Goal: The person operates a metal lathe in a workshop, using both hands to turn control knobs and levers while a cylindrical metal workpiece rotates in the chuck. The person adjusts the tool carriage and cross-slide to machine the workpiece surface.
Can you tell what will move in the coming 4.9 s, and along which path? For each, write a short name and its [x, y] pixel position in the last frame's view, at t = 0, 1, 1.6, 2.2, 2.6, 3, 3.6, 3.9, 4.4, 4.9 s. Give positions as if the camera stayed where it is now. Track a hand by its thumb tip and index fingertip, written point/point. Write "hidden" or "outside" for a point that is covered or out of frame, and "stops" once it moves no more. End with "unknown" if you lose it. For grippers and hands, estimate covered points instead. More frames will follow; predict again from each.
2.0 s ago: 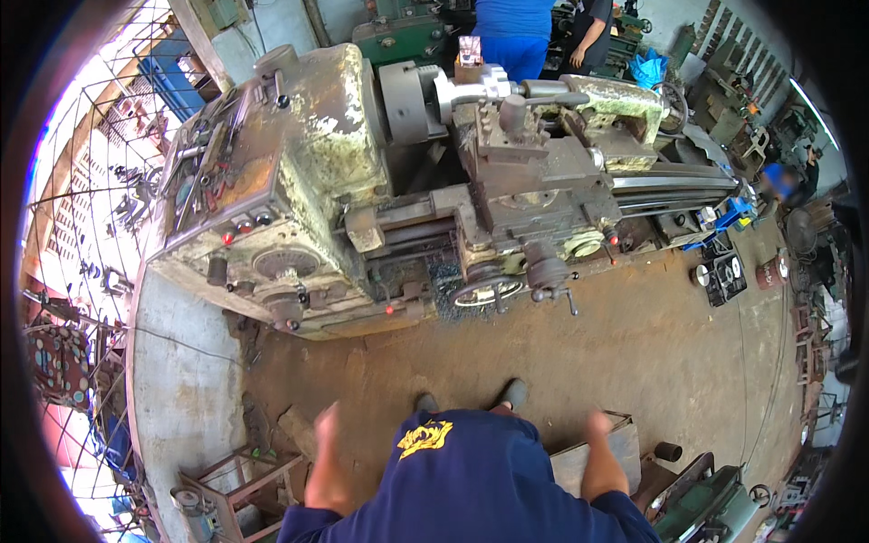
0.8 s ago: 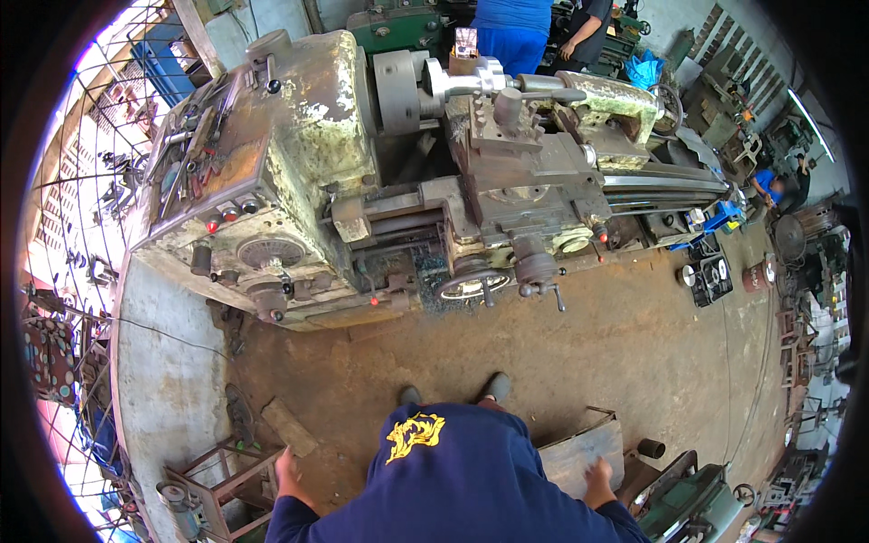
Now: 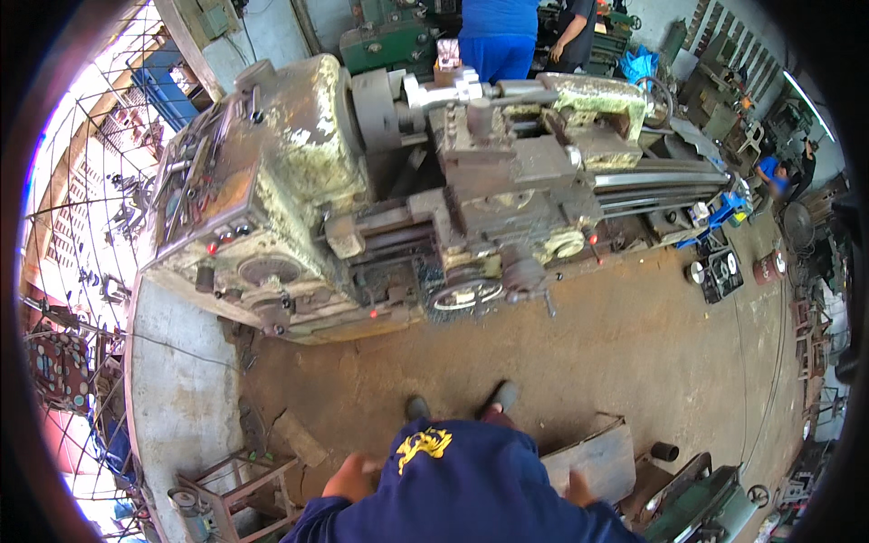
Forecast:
left hand: [371, 453]/[359, 450] [520, 316]/[509, 290] [446, 309]/[436, 297] [455, 309]/[445, 308] stops
right hand: [569, 450]/[574, 453] [573, 295]/[567, 289] [521, 279]/[547, 263] [527, 271]/[549, 260] [579, 224]/[591, 220] [581, 226]/[596, 214] [580, 225]/[595, 221] stops

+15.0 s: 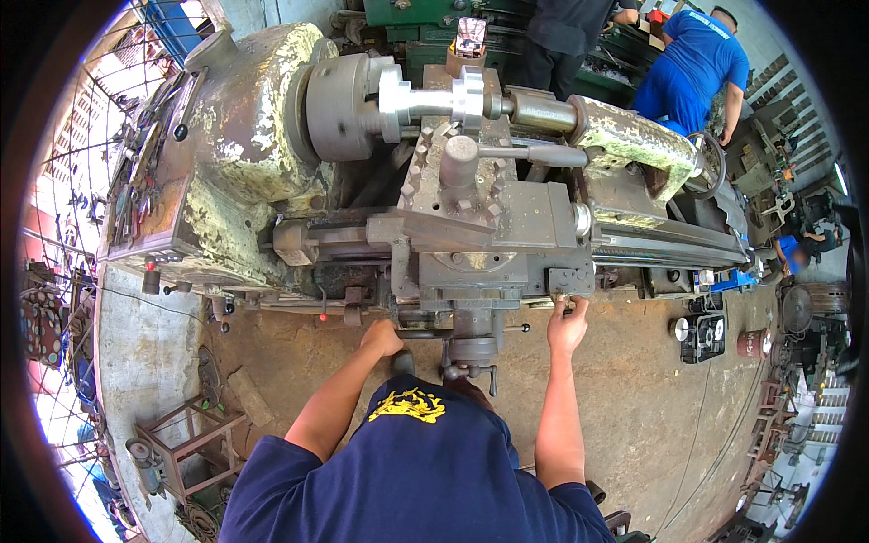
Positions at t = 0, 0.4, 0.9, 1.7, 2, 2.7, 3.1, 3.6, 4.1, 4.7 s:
red-knobbed feed lever: [569, 305] [569, 306] [570, 306] [564, 307] [567, 324] stops
right hand: [561, 299]/[572, 300] [561, 298]/[572, 300] [561, 299]/[572, 300] [549, 315]/[577, 301] [476, 342]/[514, 326] [457, 345]/[499, 327] stops

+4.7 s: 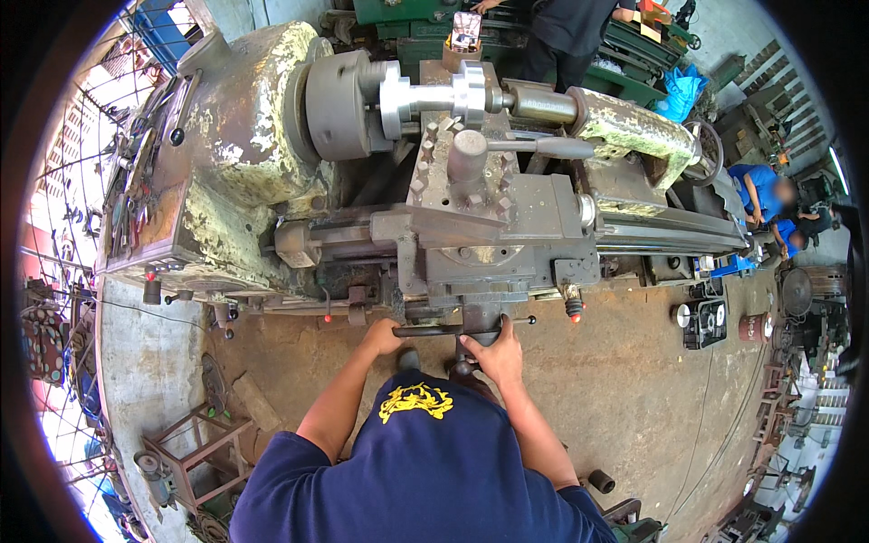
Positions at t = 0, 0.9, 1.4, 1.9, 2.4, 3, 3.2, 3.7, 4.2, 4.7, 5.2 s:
red-knobbed feed lever: [574, 315] [575, 281] stops
right hand: [466, 339]/[508, 317] [564, 275]/[573, 275] stops

